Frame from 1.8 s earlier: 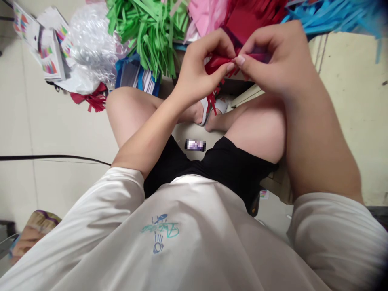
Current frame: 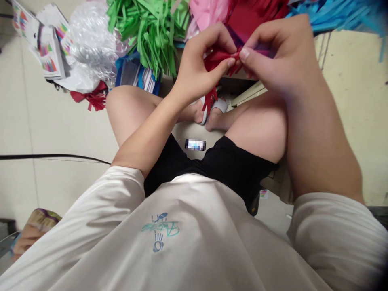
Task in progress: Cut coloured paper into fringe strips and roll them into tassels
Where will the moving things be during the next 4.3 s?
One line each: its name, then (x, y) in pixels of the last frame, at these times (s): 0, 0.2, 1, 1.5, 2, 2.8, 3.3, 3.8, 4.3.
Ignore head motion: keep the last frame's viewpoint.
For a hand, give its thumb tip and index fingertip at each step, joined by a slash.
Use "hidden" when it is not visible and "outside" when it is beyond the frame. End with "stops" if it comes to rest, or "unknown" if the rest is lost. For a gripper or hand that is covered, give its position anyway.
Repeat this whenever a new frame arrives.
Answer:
red paper tassel: (219, 61) (219, 61) (219, 65) (219, 66) (220, 73) (219, 74) (220, 76) (219, 80) (219, 79)
left hand: (240, 55)/(235, 57) (240, 59)/(234, 58) (239, 62)/(234, 63) (238, 67)/(233, 63) (239, 60)/(230, 64) (239, 59)/(233, 66) (236, 65)/(235, 68) (237, 61)/(234, 66) (234, 65)/(235, 62)
right hand: (235, 63)/(242, 66) (241, 60)/(242, 65) (236, 63)/(245, 63) (240, 62)/(243, 64) (238, 53)/(250, 63) (241, 57)/(250, 61) (239, 58)/(249, 61) (239, 56)/(242, 55) (239, 56)/(240, 53)

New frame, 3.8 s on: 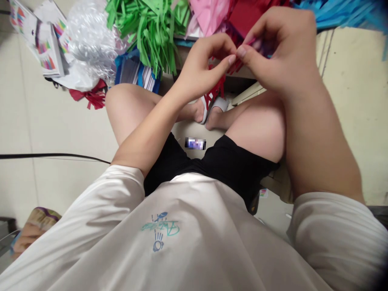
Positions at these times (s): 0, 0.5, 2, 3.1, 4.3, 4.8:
red paper tassel: (220, 78) (220, 78) (220, 77) (222, 88) (225, 87) (222, 82)
left hand: (239, 59)/(235, 64) (235, 64)/(236, 60) (237, 60)/(234, 61) (241, 63)/(237, 60) (237, 69)/(251, 46) (236, 59)/(235, 57)
right hand: (240, 54)/(243, 53) (240, 53)/(241, 51) (241, 67)/(241, 54) (247, 59)/(245, 56) (248, 60)/(253, 60) (236, 65)/(243, 66)

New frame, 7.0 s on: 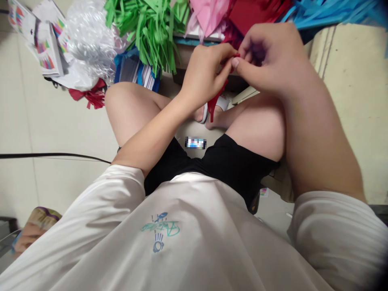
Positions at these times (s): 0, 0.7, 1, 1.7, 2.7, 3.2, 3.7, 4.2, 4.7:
red paper tassel: (222, 86) (226, 70) (226, 71) (222, 88) (223, 89) (221, 89) (222, 86) (220, 89) (221, 82)
left hand: (235, 65)/(238, 65) (236, 59)/(243, 47) (243, 57)/(244, 45) (243, 54)/(235, 37) (243, 53)/(235, 37) (249, 56)/(240, 44) (242, 56)/(249, 48) (240, 46)/(246, 48) (241, 78)/(222, 77)
right hand: (237, 68)/(240, 64) (244, 71)/(246, 59) (246, 70)/(246, 57) (244, 61)/(243, 60) (238, 64)/(245, 62) (245, 67)/(244, 65) (243, 65)/(246, 62) (242, 68)/(244, 64) (243, 62)/(236, 57)

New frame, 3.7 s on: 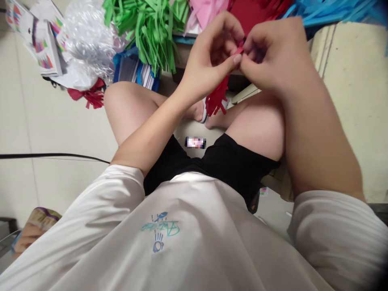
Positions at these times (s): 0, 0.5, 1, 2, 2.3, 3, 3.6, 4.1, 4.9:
red paper tassel: (221, 86) (220, 88) (221, 81) (222, 73) stops
left hand: (242, 55)/(249, 46) (239, 45)/(246, 46) (241, 77)/(222, 76) (225, 59)/(224, 33) (228, 55)/(223, 32) (223, 35)/(223, 32) (231, 38)/(225, 34) (219, 45)/(231, 34) (227, 55)/(223, 33)
right hand: (243, 64)/(246, 61) (241, 67)/(243, 63) (243, 61)/(235, 56) (242, 51)/(239, 48) (242, 53)/(240, 49) (241, 52)/(240, 47) (242, 53)/(239, 49) stops

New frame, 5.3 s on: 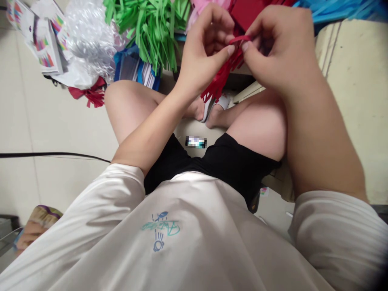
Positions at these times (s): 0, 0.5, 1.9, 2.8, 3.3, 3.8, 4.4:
red paper tassel: (222, 74) (219, 83) (215, 91) (233, 70) hidden outside outside
left hand: (237, 46)/(227, 30) (248, 49)/(239, 28) (250, 54)/(233, 58) (243, 65)/(238, 38) (224, 30)/(211, 28) (232, 55)/(223, 59) (217, 55)/(214, 56)
right hand: (246, 50)/(240, 46) (246, 47)/(240, 46) (237, 51)/(238, 48) (267, 13)/(264, 31) outside unknown

